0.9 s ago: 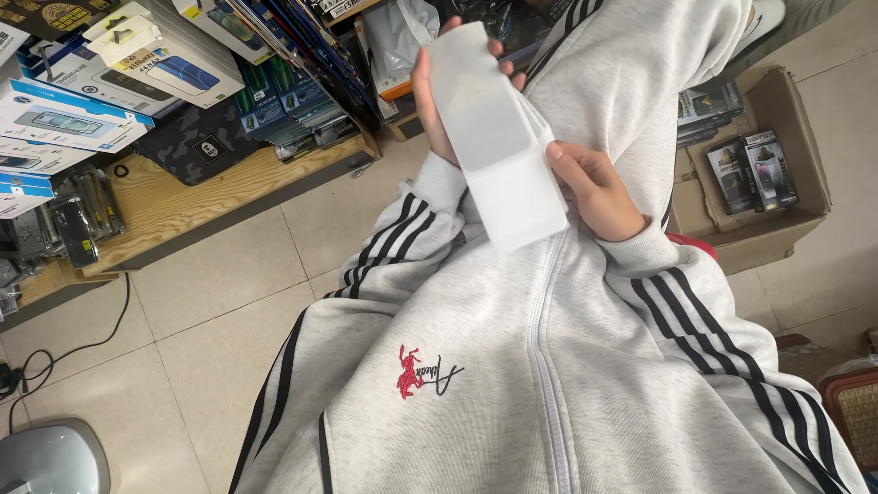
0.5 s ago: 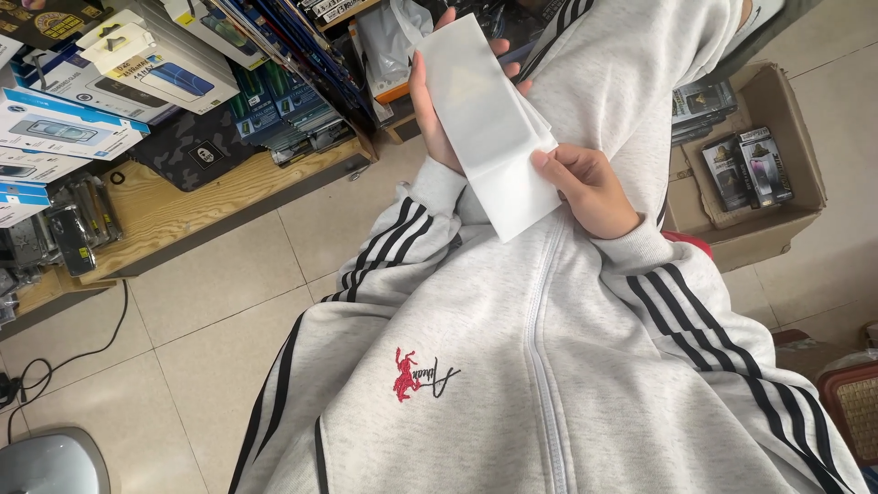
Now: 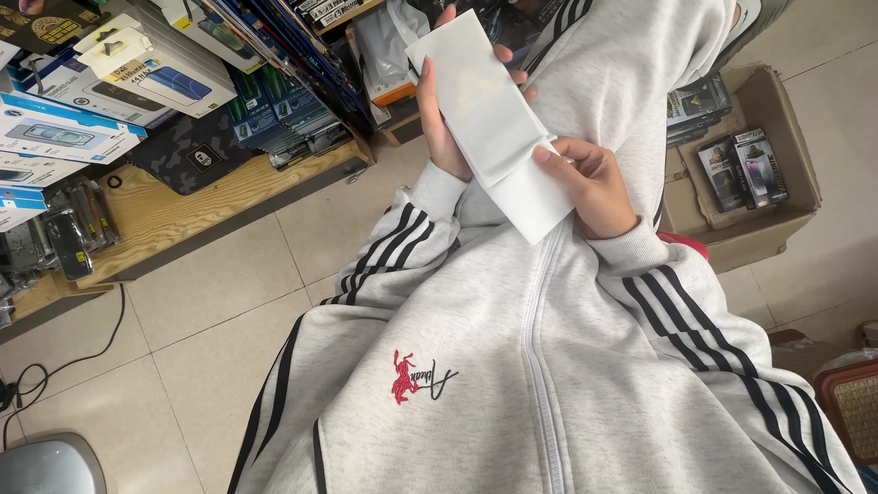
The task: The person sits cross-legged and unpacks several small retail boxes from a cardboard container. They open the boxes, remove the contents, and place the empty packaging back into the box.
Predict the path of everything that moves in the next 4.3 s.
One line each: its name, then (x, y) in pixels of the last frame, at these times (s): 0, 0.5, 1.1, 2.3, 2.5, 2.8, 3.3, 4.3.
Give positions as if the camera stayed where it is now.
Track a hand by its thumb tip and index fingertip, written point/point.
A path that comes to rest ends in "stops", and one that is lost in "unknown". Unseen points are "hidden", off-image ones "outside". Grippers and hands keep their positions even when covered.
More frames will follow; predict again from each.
stack of white sleeves with screen protectors: (491, 123) (495, 121) (493, 136) (527, 126) (515, 125) (549, 135) (508, 156) (494, 125)
white translucent sleeve: hidden hidden hidden (542, 86) (525, 86) (575, 122) (563, 129) (561, 164)
left hand: (426, 59)/(454, 11) (445, 64)/(464, 12) (404, 58)/(444, 46) (518, 87)/(580, 115) (498, 77)/(562, 102) (546, 135)/(579, 154) (513, 100)/(565, 131) (467, 57)/(543, 33)
right hand: (537, 150)/(534, 164) (544, 144)/(548, 163) (578, 125)/(538, 138) (554, 143)/(539, 150) (561, 137)/(552, 141) (626, 119)/(641, 81) (635, 107)/(624, 115) (591, 135)/(596, 133)

